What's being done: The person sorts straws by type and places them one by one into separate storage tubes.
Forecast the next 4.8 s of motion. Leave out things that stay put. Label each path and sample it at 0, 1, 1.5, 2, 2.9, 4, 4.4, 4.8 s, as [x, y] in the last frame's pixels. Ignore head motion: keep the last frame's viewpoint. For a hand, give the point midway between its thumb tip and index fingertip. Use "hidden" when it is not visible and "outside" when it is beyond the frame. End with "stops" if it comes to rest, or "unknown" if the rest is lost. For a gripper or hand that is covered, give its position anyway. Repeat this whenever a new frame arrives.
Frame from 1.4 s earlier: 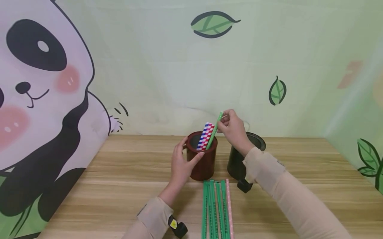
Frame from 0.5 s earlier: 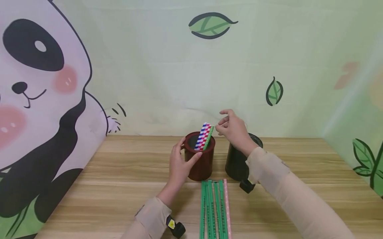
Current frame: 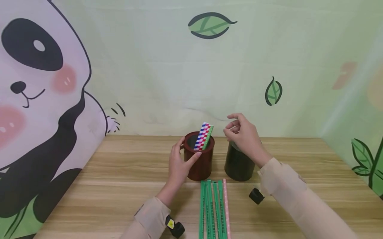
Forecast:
pink paper straw: [227, 209] [227, 209] [227, 209] [227, 209] [227, 209] [237, 207] [240, 198] [240, 176]
right hand: [221, 123] [220, 156] [218, 168] [219, 174] [220, 179] [221, 173] [223, 160] [228, 140]

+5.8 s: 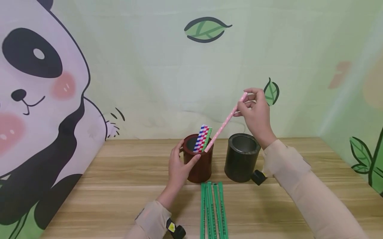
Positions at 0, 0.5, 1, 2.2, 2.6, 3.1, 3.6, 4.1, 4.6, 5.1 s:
pink paper straw: [226, 122] [223, 122] [217, 128] [209, 138] stops
left hand: [190, 145] [190, 145] [190, 145] [189, 145] [189, 145] [190, 146] [199, 156] [207, 177] [204, 187] [203, 193]
right hand: [235, 98] [230, 101] [220, 110] [208, 128] [212, 129] [217, 138] [227, 144] [241, 139] [244, 142] [243, 142]

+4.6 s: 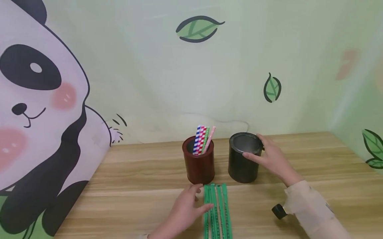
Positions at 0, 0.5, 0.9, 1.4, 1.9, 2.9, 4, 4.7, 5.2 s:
green wrapped straw: [206, 214] [206, 214] [205, 213] [200, 214] [201, 211] [206, 171] [216, 122] [228, 137] [234, 143]
left hand: [206, 189] [205, 196] [204, 198] [199, 197] [201, 196] [204, 158] [214, 122] [226, 137] [223, 139]

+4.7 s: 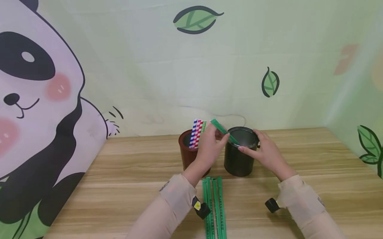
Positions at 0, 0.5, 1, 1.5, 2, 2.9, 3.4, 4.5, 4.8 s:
green wrapped straw: [225, 132] [231, 138] stops
green wrapped straw: [207, 209] [207, 209] [207, 209] [207, 209] [207, 209] [208, 210] [202, 210] [199, 201] [203, 193]
left hand: [223, 132] [220, 133] [213, 144] [207, 159] [204, 176] [203, 186] [202, 187] [201, 174] [200, 162]

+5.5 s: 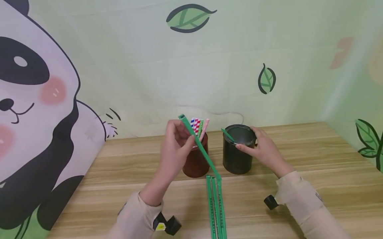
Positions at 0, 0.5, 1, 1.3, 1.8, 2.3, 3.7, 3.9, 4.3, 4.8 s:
green wrapped straw: [200, 147] [190, 125] [207, 126] [214, 127] [223, 131] [230, 136] stops
left hand: [189, 131] [175, 120] [193, 121] [204, 122] [217, 125] [219, 129] [207, 158] [208, 166] [208, 180] [208, 188]

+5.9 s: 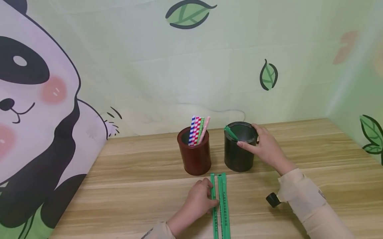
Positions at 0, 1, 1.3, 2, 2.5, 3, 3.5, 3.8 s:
green wrapped straw: [215, 206] [209, 207] [209, 202] [209, 177] [201, 138] [197, 117] [203, 109] [208, 110]
left hand: [211, 189] [209, 188] [208, 185] [204, 156] [195, 128] [188, 110] [192, 103] [197, 103]

